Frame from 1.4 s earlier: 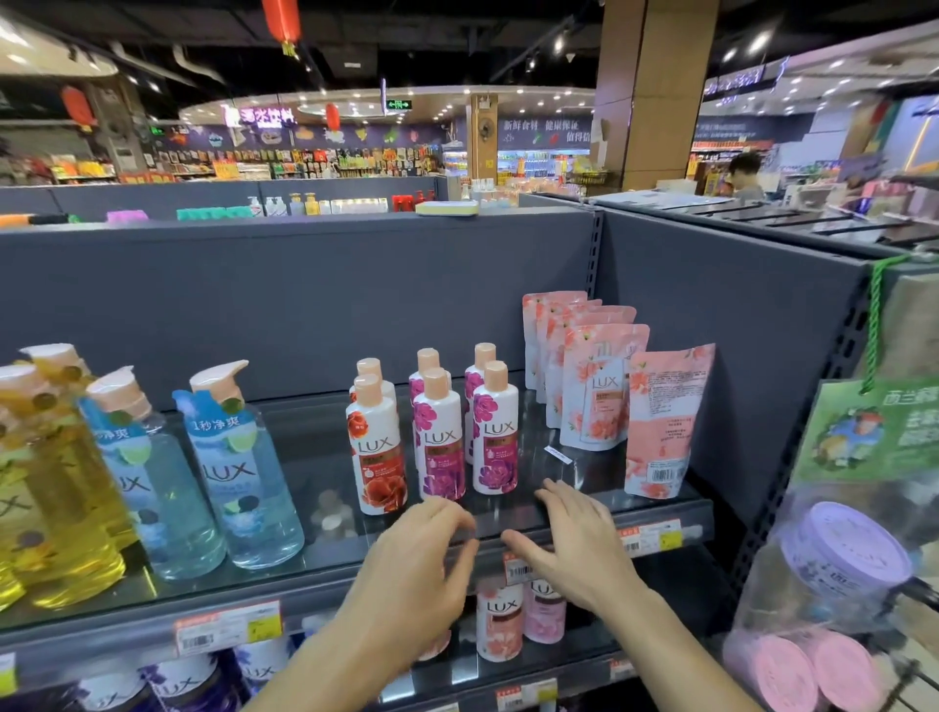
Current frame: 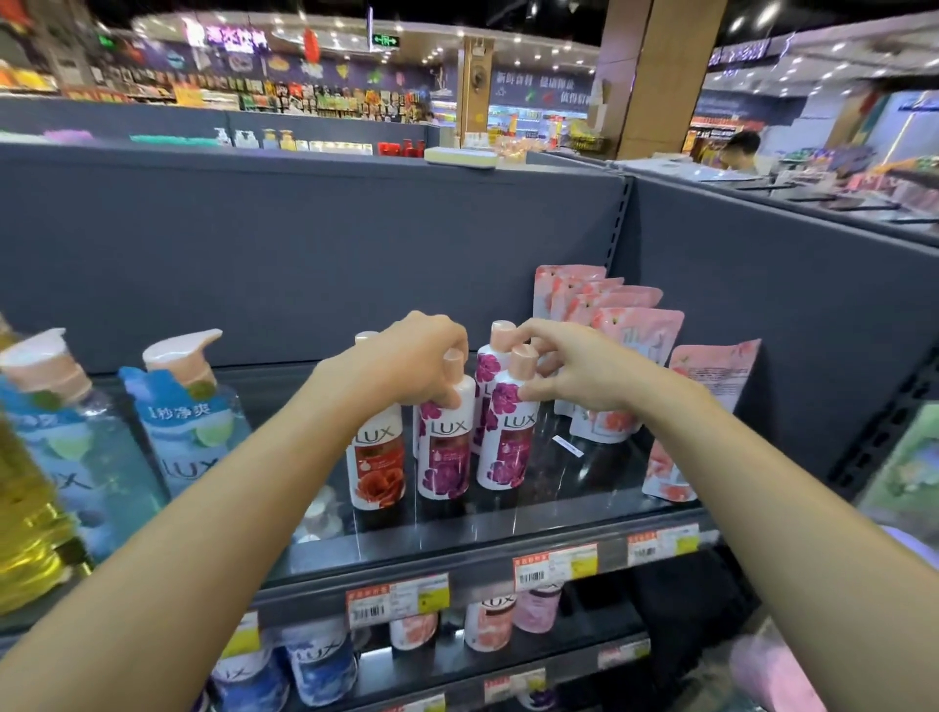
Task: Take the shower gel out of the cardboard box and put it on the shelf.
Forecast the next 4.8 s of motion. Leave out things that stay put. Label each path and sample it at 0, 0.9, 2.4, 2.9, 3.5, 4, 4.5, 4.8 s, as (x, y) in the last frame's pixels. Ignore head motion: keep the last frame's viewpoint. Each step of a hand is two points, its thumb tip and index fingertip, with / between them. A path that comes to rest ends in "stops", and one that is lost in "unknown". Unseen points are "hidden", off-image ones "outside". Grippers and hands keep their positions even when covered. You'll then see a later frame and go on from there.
left hand: (462, 403)/(465, 363) (483, 290)/(467, 270) (452, 294)/(447, 290) (457, 399)/(468, 363) (458, 399)/(469, 357) (376, 358)/(359, 321) (370, 400)/(368, 352) (372, 396)/(375, 356)
right hand: (518, 392)/(501, 350) (511, 296)/(514, 297) (533, 298)/(528, 310) (513, 410)/(518, 373) (513, 408)/(517, 371) (562, 290)/(563, 300) (473, 301)/(479, 314) (490, 311)/(494, 322)

